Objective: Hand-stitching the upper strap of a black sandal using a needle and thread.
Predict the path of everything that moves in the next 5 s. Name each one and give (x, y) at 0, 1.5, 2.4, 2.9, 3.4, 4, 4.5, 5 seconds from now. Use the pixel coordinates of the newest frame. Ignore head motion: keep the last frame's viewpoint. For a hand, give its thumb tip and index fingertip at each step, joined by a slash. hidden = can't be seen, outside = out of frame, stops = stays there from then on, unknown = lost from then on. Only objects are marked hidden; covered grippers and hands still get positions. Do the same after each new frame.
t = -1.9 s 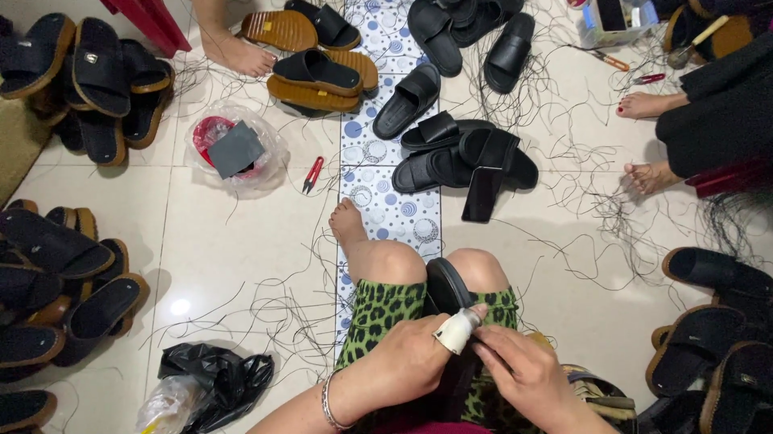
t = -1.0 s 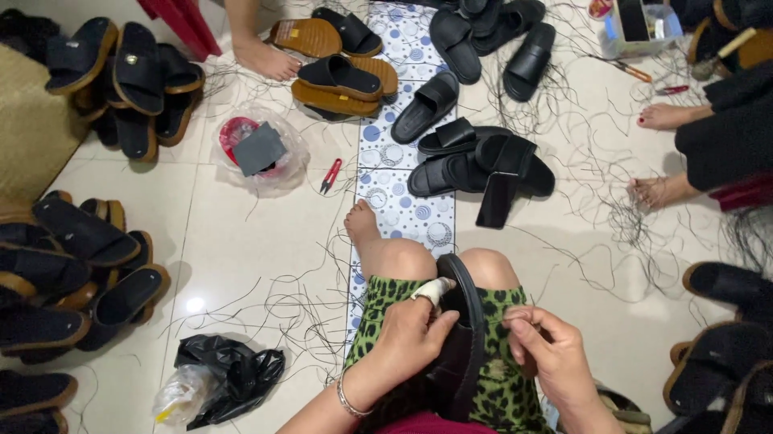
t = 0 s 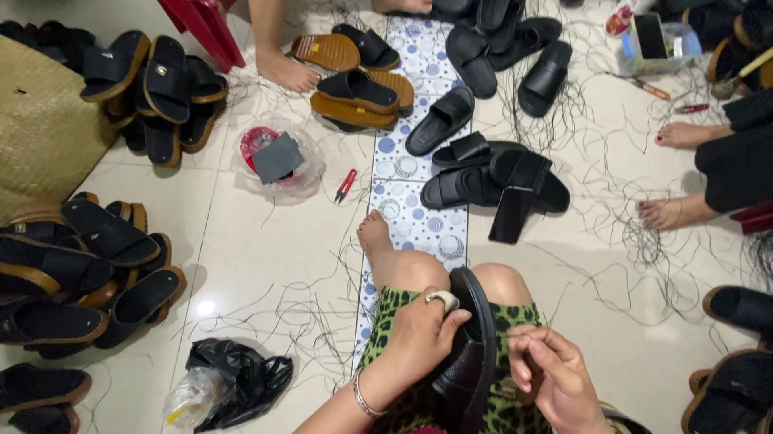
black slide sandal: (466, 350) (465, 341) (466, 330) (474, 336) (461, 331) stops
stitching awl needle: (522, 347) (515, 333) (519, 365) (522, 377) (497, 377) (567, 371) (525, 337) (534, 353)
black stitching thread: (495, 334) (483, 321) hidden hidden (478, 352) (497, 355) (418, 317) (393, 354)
left hand: (463, 314)/(449, 316) (450, 322)/(436, 329) (458, 308)/(438, 318) (459, 324)/(444, 331) (460, 331)/(471, 317) (417, 311)/(439, 308) (340, 247)/(364, 261) (275, 292)/(272, 302)
right hand: (535, 344)/(520, 347) (518, 331)/(504, 332) (503, 369)/(515, 380) (505, 377)/(516, 386) (483, 371)/(486, 354) (565, 365)/(571, 332) (525, 324)/(521, 352) (547, 370)/(522, 329)

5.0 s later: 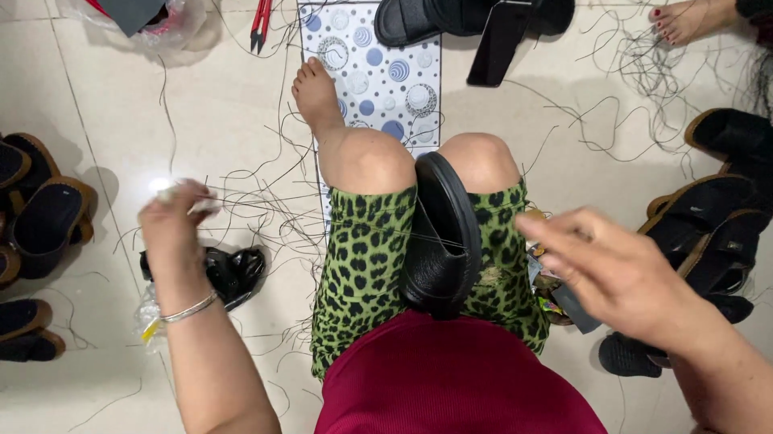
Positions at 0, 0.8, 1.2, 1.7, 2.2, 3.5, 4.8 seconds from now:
black slide sandal: (441, 236) (437, 255) (449, 225) (450, 228) (453, 237) (425, 237) (425, 237)
stitching awl needle: (537, 245) (481, 247) (476, 239) (475, 245) (553, 263) hidden (493, 246)
black stitching thread: (362, 229) (449, 244) (443, 237) (443, 245) (498, 256) (552, 215) (392, 241)
left hand: (186, 190)/(188, 203) (457, 226)/(462, 202) (427, 253)/(422, 253) (441, 307)/(437, 299) (439, 249)/(446, 208) (370, 248)/(392, 228) (290, 187)/(277, 178)
right hand: (550, 262)/(525, 218) (492, 254)/(493, 241) (495, 241)/(502, 237) (491, 246)/(497, 240) (597, 275)/(549, 229) (633, 187)/(648, 157) (539, 269)/(491, 240)

